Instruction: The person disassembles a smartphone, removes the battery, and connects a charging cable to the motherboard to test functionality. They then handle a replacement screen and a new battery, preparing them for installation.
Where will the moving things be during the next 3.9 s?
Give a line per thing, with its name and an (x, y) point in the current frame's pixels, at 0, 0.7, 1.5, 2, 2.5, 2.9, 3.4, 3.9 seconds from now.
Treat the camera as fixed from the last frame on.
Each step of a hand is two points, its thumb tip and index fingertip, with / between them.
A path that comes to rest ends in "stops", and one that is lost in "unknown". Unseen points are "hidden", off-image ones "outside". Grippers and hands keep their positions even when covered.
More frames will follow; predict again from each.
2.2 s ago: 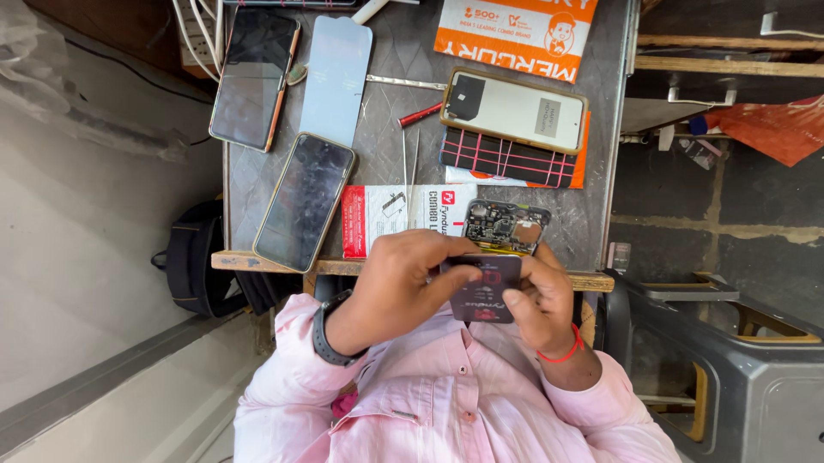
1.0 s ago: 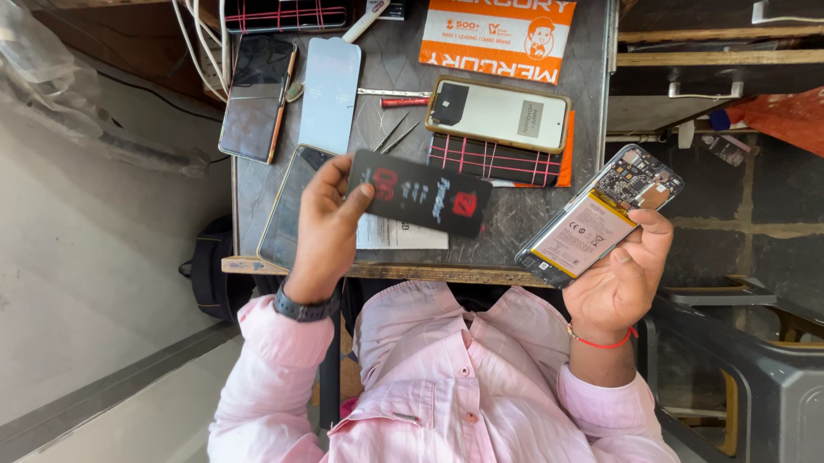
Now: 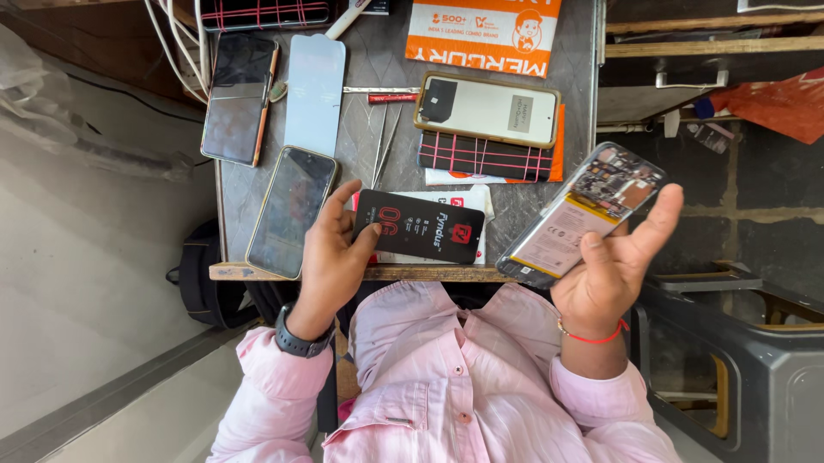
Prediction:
opened smartphone with cracked screen: (582, 215) (483, 262) (480, 272) (482, 278) (478, 278) (478, 272) (467, 268) (475, 271)
left hand: (375, 226)/(360, 183) (467, 266)/(464, 224) (458, 272)/(460, 245) (460, 275)/(462, 254) (456, 273)/(461, 256) (458, 269)/(459, 247) (457, 263)/(452, 245) (457, 272)/(458, 237)
right hand: (589, 236)/(675, 188) (494, 280)/(533, 219) (487, 298)/(521, 253) (487, 304)/(524, 262) (484, 304)/(520, 265) (485, 299)/(519, 254) (485, 282)/(487, 241) (494, 254)/(483, 234)

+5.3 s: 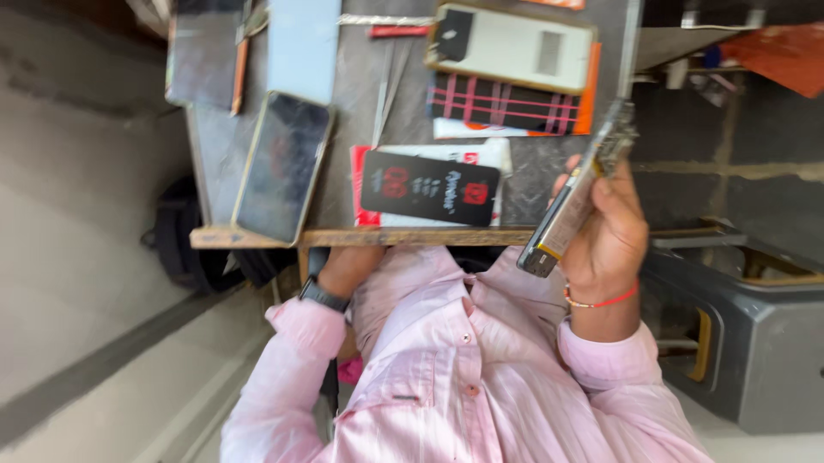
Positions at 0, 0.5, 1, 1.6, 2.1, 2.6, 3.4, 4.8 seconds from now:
opened smartphone with cracked screen: (577, 190) (578, 178) (580, 179) (598, 179) (606, 178) (600, 177) (591, 203) (639, 223)
white charging cable: hidden (523, 266) (518, 259) (515, 255) (511, 250) (507, 248) (485, 315) (542, 296)
left hand: (393, 228)/(396, 201) (507, 280)/(507, 265) (508, 270)/(504, 263) (505, 265)/(498, 260) (500, 261)/(497, 256) (497, 260)/(494, 256) (473, 245)/(462, 225) (437, 195)/(431, 190)
right hand: (603, 180)/(602, 143) (611, 164)/(601, 132) (611, 167)/(600, 136) (632, 174)/(637, 136) (640, 180)/(655, 140) (632, 180)/(653, 140) (633, 165)/(606, 138) (647, 194)/(590, 151)

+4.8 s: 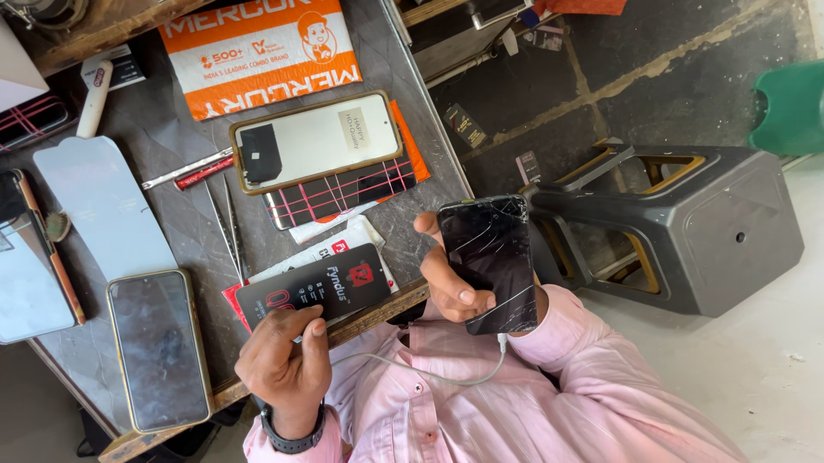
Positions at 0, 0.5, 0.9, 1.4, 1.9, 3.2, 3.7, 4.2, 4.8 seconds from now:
opened smartphone with cracked screen: (491, 264) (494, 266) (494, 272) (495, 270) (487, 251) (479, 270) (455, 283) (458, 263) (382, 279)
white charging cable: (438, 377) (438, 378) (439, 383) (437, 383) (435, 373) (430, 385) (424, 392) (426, 390) (408, 409)
right hand: (487, 231)/(418, 223) (497, 237)/(423, 225) (496, 240)/(424, 236) (496, 234)/(430, 229) (491, 208)/(423, 197) (471, 219)/(411, 210) (456, 241)/(384, 223) (457, 207)/(383, 208) (397, 252)/(369, 200)

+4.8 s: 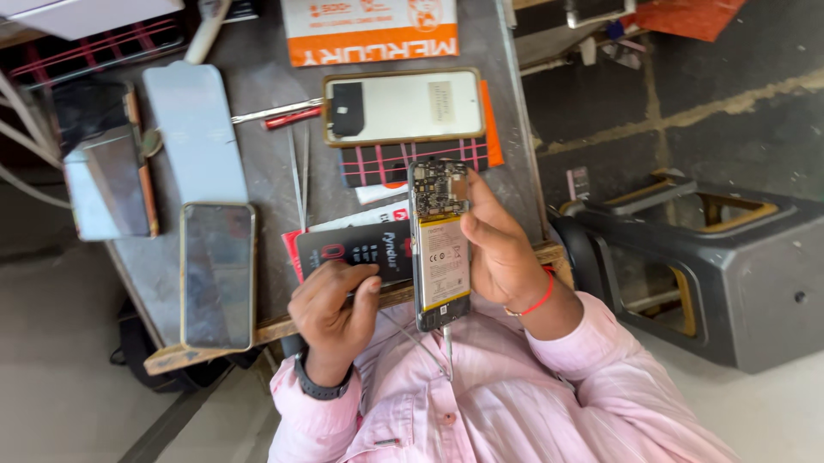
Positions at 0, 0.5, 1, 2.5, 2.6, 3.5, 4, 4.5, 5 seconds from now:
opened smartphone with cracked screen: (442, 242) (425, 244) (423, 246) (478, 229) (478, 232) (461, 236) (460, 230) (455, 235) (469, 238)
replacement screen with black front and green back: (360, 255) (360, 255) (360, 255) (376, 250) (375, 252) (317, 204) (337, 214) (381, 197) (426, 201)
white charging cable: (444, 370) (414, 364) (412, 364) (441, 369) (443, 373) (436, 384) (438, 373) (431, 370) (436, 363)
left hand: (374, 273)/(369, 269) (399, 283)/(378, 254) (399, 284)/(379, 257) (351, 291)/(365, 236) (351, 292)/(367, 235) (266, 262)/(327, 204) (303, 315)/(324, 217) (399, 329)/(344, 193) (428, 304)/(373, 200)
right hand: (466, 217)/(442, 164) (441, 251)/(433, 180) (439, 253)/(431, 181) (499, 233)/(487, 164) (500, 234)/(486, 165) (477, 245)/(490, 171) (483, 238)/(463, 210) (462, 257)/(444, 228) (460, 252)/(444, 231)

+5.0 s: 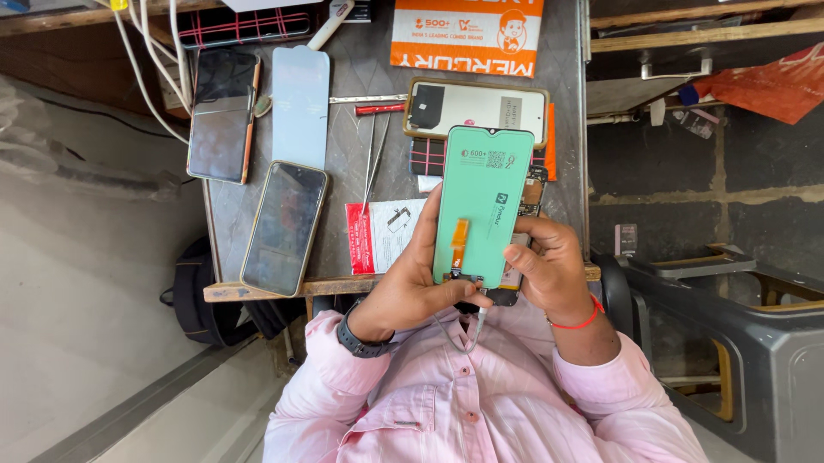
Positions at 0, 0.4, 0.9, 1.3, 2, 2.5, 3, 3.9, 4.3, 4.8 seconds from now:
opened smartphone with cracked screen: (520, 238) (512, 244) (505, 262) (491, 273) (489, 278) (490, 279) (491, 275) (508, 242) (526, 245) (570, 254)
replacement screen with black front and green back: (482, 206) (481, 195) (502, 195) (514, 209) (504, 207) (503, 208) (497, 209) (439, 233) (443, 229) (427, 228)
white charging cable: (463, 349) (464, 346) (466, 341) (475, 353) (472, 356) (473, 355) (473, 355) (473, 346) (494, 366) (504, 359)
left hand: (471, 286)/(443, 180) (463, 253)/(444, 183) (473, 239)/(468, 199) (479, 234)/(472, 206) (480, 207)/(476, 199) (481, 207)/(477, 201) (473, 207)/(468, 198) (440, 222)/(440, 204) (443, 224)/(444, 195) (438, 223)/(441, 192)
right hand: (509, 248)/(497, 228) (490, 267)/(493, 248) (481, 264)/(486, 240) (479, 273)/(479, 250) (475, 275)/(471, 253) (475, 275)/(472, 254) (478, 281)/(478, 251) (510, 250)/(570, 164) (545, 238)/(545, 163) (598, 222)/(538, 166)

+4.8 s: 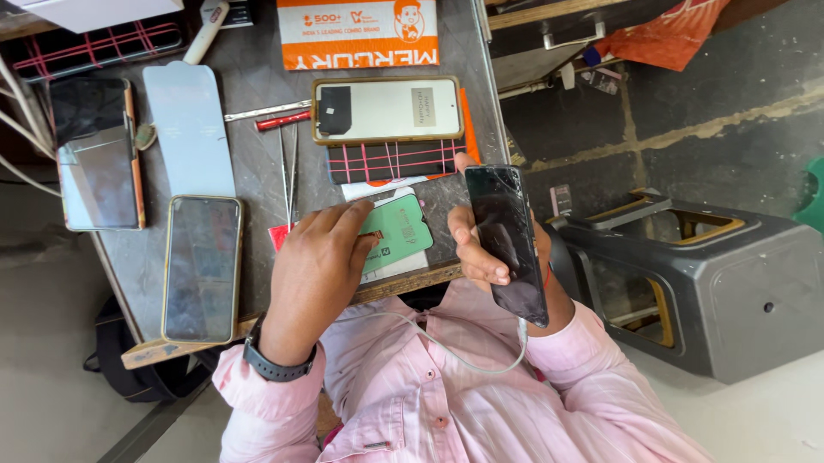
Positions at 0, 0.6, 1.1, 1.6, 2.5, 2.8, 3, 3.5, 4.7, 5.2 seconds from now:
opened smartphone with cracked screen: (507, 244) (526, 238) (522, 232) (467, 222) (587, 220) (581, 225) (574, 225) (559, 236) (409, 253) (412, 258)
white charging cable: (463, 364) (482, 358) (499, 353) (438, 300) (412, 313) (398, 315) (398, 317) hidden hidden hidden
left hand: (372, 237)/(368, 204) (419, 286)/(410, 254) (439, 309)/(431, 291) (441, 303)/(441, 308) (416, 319)/(412, 315) (400, 322)/(397, 318) (402, 322)/(397, 317) (405, 334)/(399, 299) (411, 281)/(411, 265) (402, 293)/(419, 266)
right hand: (527, 209)/(460, 160) (536, 193)/(470, 166) (528, 192)/(472, 163) (478, 215)/(516, 149) (591, 189)/(536, 137) (584, 194)/(527, 143) (574, 192)/(515, 143) (556, 200)/(495, 153) (417, 286)/(425, 216) (414, 287)/(417, 220)

